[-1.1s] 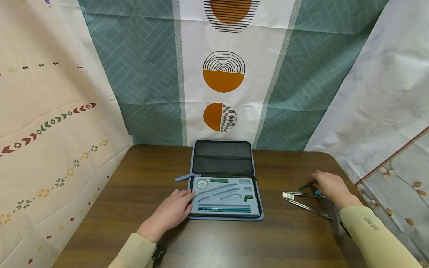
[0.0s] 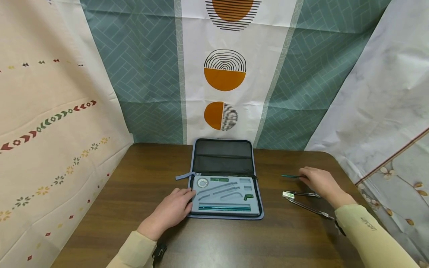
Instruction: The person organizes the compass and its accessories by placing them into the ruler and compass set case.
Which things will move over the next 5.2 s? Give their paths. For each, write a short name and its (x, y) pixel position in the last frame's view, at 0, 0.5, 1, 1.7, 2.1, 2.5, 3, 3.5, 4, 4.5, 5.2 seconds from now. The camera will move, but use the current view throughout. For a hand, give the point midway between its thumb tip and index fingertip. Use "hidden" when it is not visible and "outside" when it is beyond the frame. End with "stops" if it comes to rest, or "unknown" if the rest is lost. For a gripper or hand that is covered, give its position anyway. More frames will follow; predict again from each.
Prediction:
green pencil: (299, 176) (282, 176) (261, 180) (241, 189) (231, 194) (226, 198) (222, 203) stops
right hand: (299, 181) (282, 179) (263, 183) (239, 192) (228, 197) (222, 201) (219, 205) stops

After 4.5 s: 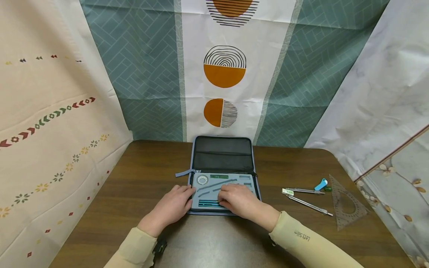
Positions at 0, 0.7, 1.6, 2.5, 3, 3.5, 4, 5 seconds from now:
right hand: (219, 204) (220, 203) (255, 194) (293, 198) (306, 205) (312, 211) stops

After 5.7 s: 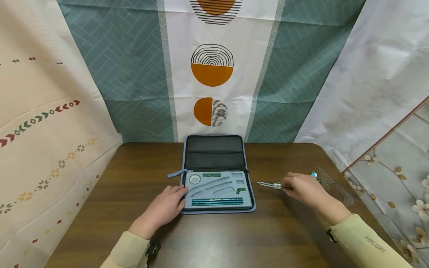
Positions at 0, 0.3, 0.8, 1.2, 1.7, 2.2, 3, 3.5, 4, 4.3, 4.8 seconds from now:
long silver compass: (280, 187) (274, 185) (261, 183) (251, 182) (237, 180) (223, 180) (212, 182) stops
right hand: (283, 191) (276, 189) (263, 186) (253, 184) (240, 181) (225, 180) (213, 182) stops

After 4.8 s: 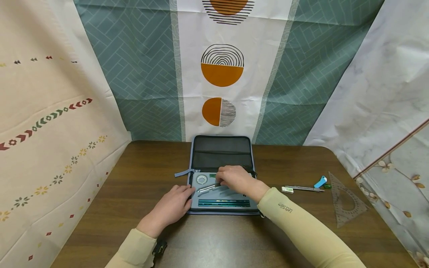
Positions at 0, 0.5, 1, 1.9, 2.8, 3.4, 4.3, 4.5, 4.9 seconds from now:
right hand: (217, 184) (217, 184) (218, 185) (261, 178) (298, 185) (304, 190) stops

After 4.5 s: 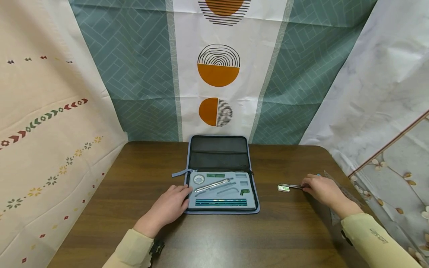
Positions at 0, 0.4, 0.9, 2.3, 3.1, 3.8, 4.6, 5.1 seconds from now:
silver divider compass: (300, 187) (300, 187) (299, 184) (269, 176) (243, 179) (225, 183) (218, 187) (217, 188)
right hand: (302, 191) (302, 191) (300, 188) (271, 177) (245, 180) (227, 183) (218, 187) (217, 188)

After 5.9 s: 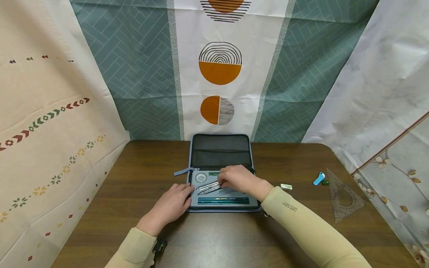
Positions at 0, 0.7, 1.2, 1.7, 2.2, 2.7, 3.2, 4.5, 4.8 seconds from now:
right hand: (219, 187) (219, 187) (220, 187) (228, 182) (245, 178) (264, 179) (278, 183) (283, 189) (283, 189)

